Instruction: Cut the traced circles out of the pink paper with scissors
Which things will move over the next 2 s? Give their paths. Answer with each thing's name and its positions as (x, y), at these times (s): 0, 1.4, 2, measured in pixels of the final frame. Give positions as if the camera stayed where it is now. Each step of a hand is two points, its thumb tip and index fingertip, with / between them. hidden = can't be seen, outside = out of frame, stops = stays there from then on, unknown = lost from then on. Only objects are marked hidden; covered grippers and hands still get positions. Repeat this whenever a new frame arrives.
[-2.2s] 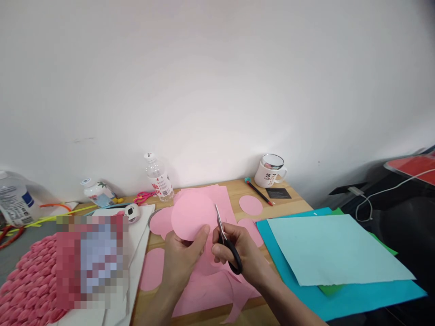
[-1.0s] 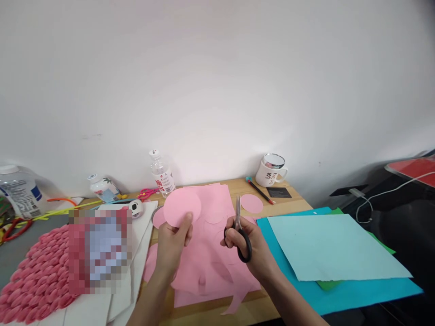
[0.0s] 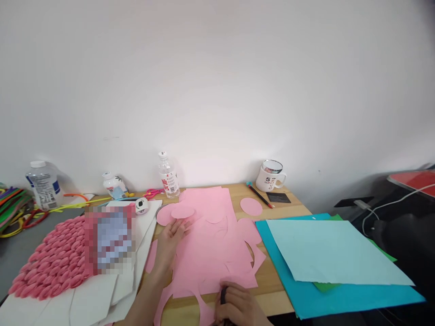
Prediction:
black-handled scissors: (224, 301) (228, 227) (219, 218)
pink paper sheet with circular cutouts: (214, 248) (204, 193) (196, 199)
left hand: (187, 225)/(183, 218) (209, 203)/(205, 204) (210, 211)/(202, 224)
right hand: (215, 316)/(216, 325) (216, 231)/(220, 227) (209, 223)/(211, 221)

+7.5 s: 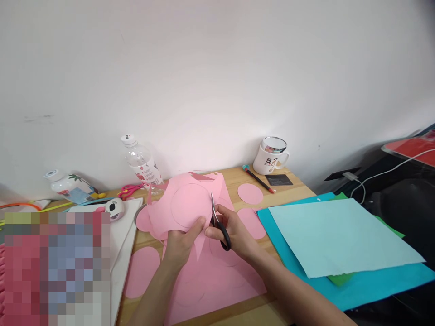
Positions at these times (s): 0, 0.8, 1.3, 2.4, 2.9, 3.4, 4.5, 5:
black-handled scissors: (217, 223) (217, 222) (217, 222) (216, 223) (227, 214) (216, 224) (218, 220) (218, 220)
pink paper sheet with circular cutouts: (185, 206) (185, 207) (184, 206) (187, 209) (202, 199) (191, 202) (188, 200) hidden
left hand: (201, 216)/(193, 207) (204, 218)/(194, 202) (205, 219)/(199, 207) (203, 264)/(205, 250) (219, 251)/(213, 222) (196, 212)/(199, 218) (199, 215)/(196, 212) unknown
right hand: (203, 236)/(212, 224) (203, 233)/(213, 224) (202, 232)/(212, 225) (202, 232)/(208, 226) (214, 210)/(219, 220) (199, 231)/(208, 224) (203, 230)/(213, 226) (203, 228)/(210, 226)

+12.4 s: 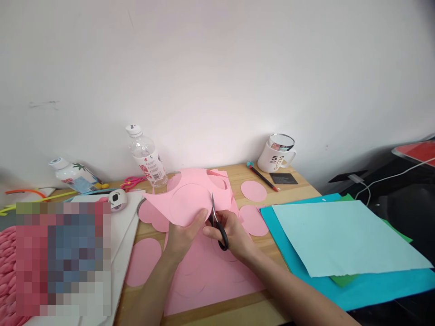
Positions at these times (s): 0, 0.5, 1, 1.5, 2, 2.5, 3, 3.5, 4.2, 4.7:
pink paper sheet with circular cutouts: (187, 198) (187, 198) (188, 196) (189, 195) (189, 195) (191, 194) (192, 193) (192, 193) (195, 192) (196, 192)
left hand: (203, 211)/(197, 207) (202, 210)/(195, 204) (201, 209)/(196, 197) (204, 210)/(195, 196) (200, 209)/(192, 195) (205, 210)/(199, 202) (204, 211)/(196, 198) (204, 213)/(194, 198) (207, 212)/(201, 202) (207, 212)/(201, 201)

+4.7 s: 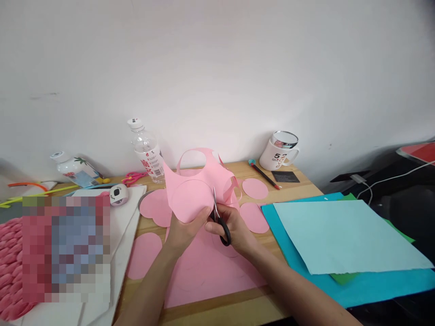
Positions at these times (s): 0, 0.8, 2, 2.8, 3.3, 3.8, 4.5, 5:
pink paper sheet with circular cutouts: (197, 187) (196, 186) (198, 187) (205, 188) (204, 188) (204, 188) (205, 189) (206, 192)
left hand: (208, 207)/(202, 197) (201, 204)/(198, 199) (208, 208)/(206, 208) (210, 209)/(207, 204) (210, 208)/(207, 199) (208, 208)/(206, 205) (208, 206)/(204, 202) (210, 208)/(209, 203)
right hand: (202, 230)/(212, 224) (201, 227)/(206, 224) (202, 228)/(210, 225) (203, 226)/(217, 227) (203, 229)/(222, 231) (203, 226)/(222, 230) (202, 225)/(211, 230) (203, 226)/(204, 204)

